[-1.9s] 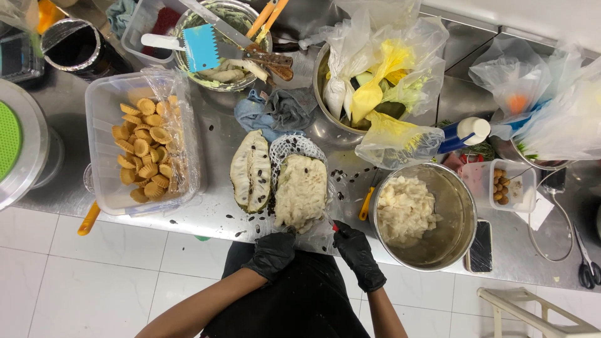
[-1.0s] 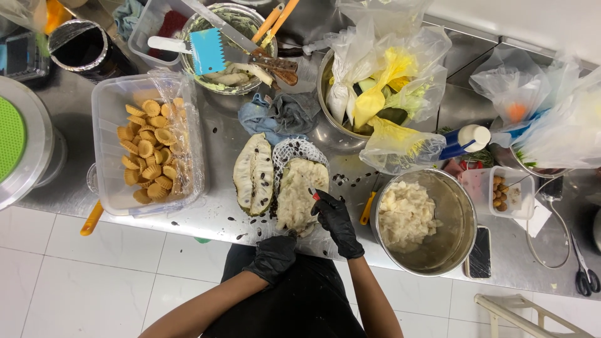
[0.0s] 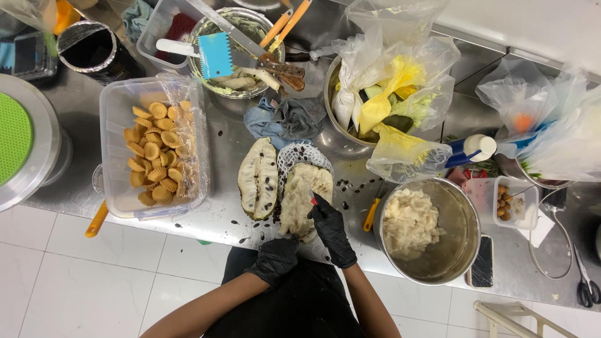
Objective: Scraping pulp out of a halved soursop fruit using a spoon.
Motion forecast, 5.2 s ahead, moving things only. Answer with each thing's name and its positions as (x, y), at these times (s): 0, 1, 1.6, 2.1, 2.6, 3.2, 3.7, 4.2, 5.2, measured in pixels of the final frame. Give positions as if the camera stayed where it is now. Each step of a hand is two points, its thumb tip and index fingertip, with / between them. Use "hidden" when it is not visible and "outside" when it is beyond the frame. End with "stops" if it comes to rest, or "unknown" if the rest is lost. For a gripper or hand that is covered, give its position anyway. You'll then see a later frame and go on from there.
red-handled knife: (314, 200) (328, 242) (335, 240) (339, 239) (337, 243) (336, 244) (333, 244) (328, 247) (334, 241)
small metal spoon: (294, 238) (295, 237) (295, 238) (301, 233) (303, 231) stops
left hand: (295, 250)/(294, 245) (293, 249)/(290, 249) (293, 251)/(291, 249) (297, 245)/(300, 230) (296, 243)/(298, 230) (297, 244)/(299, 239) (294, 244)/(297, 237) (294, 245)/(296, 238) (286, 250)/(288, 242)
right hand: (313, 210)/(315, 195) (335, 250)/(331, 238) (338, 252)/(334, 239) (339, 249)/(339, 233) (337, 257)/(341, 235) (334, 258)/(341, 236) (329, 256)/(338, 235) (335, 246)/(318, 243) (334, 249)/(332, 240)

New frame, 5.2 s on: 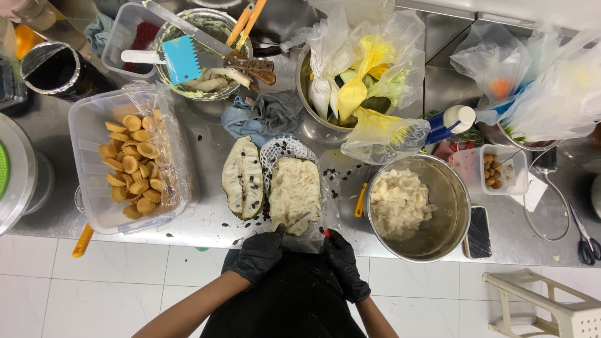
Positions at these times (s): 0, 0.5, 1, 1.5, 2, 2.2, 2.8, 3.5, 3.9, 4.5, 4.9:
red-handled knife: (326, 232) (319, 224) (319, 220) (308, 228) (319, 232) (312, 227) (320, 227) (309, 229) (302, 236) (318, 230) (314, 229)
small metal spoon: (294, 222) (292, 222) (292, 223) (290, 225) (292, 224) (291, 224) (292, 222) (288, 224) (289, 224) (277, 234) (284, 231)
left hand: (278, 246)/(279, 238) (280, 246)/(278, 244) (281, 245)/(280, 242) (281, 245)/(279, 242) (279, 244)/(281, 233) (281, 245)/(280, 239) (280, 245)/(282, 229) (280, 245)/(279, 241) (277, 249)/(279, 231) (269, 254)/(268, 253) (277, 248)/(277, 238)
right hand: (327, 239)/(324, 231) (320, 236)/(318, 223) (322, 229)/(317, 222) (314, 235)/(308, 232) (323, 236)/(319, 230) (314, 235)/(310, 228) (319, 235)/(316, 227) (313, 238)/(309, 228) (309, 244)/(304, 233) (320, 240)/(317, 230) (318, 235)/(314, 228)

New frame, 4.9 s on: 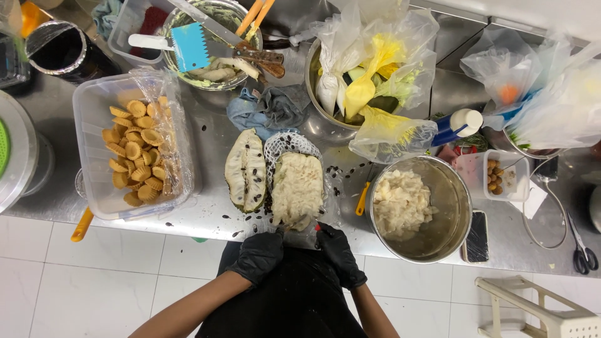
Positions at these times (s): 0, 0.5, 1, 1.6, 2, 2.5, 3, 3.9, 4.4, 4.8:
red-handled knife: (316, 226) (313, 230) (309, 235) (297, 241) (298, 234) (305, 236) (318, 231) (305, 231) (315, 235) (302, 236)
left hand: (279, 244)/(279, 234) (280, 248)/(277, 244) (278, 246)/(277, 243) (279, 247)/(276, 246) (279, 247)/(277, 246) (279, 246)/(278, 240) (280, 247)/(277, 245) (280, 246)/(278, 244) (280, 246)/(277, 245) (276, 254)/(273, 255)
right hand: (320, 233)/(316, 225) (318, 237)/(313, 232) (316, 242)/(310, 235) (311, 249)/(306, 241) (305, 244)/(301, 233) (309, 244)/(306, 236) (320, 237)/(316, 232) (315, 239)/(308, 233) (318, 239)/(315, 233) (307, 243)/(302, 235)

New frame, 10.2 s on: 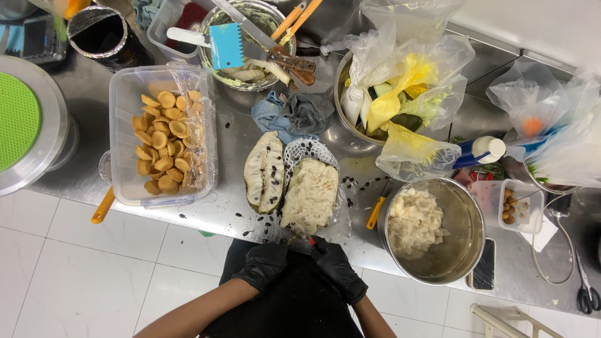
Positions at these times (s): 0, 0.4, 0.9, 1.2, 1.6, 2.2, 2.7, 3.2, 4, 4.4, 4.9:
right hand: (312, 251)/(310, 239) (310, 253)/(307, 242) (314, 247)/(314, 243) (315, 246)/(312, 235) (315, 246)/(313, 238) (322, 244)/(320, 236) (320, 242)/(320, 233) stops

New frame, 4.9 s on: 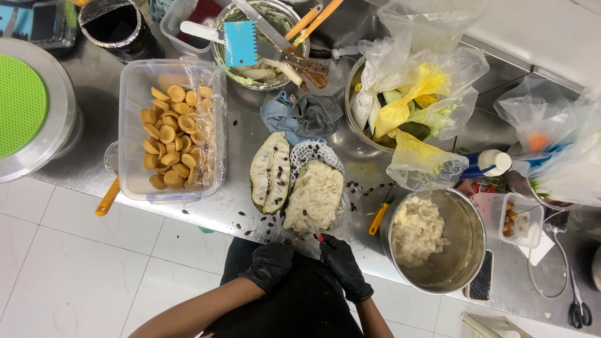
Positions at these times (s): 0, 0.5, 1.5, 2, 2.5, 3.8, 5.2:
red-handled knife: (318, 237) (326, 229) (309, 233) (314, 237) (335, 227) (333, 237) (325, 243)
right hand: (321, 243)/(317, 237) (327, 244)/(328, 231) (315, 238)/(309, 237) (320, 242)/(314, 235) (296, 228)/(298, 212) (340, 249)/(337, 230) (330, 263)/(331, 253)

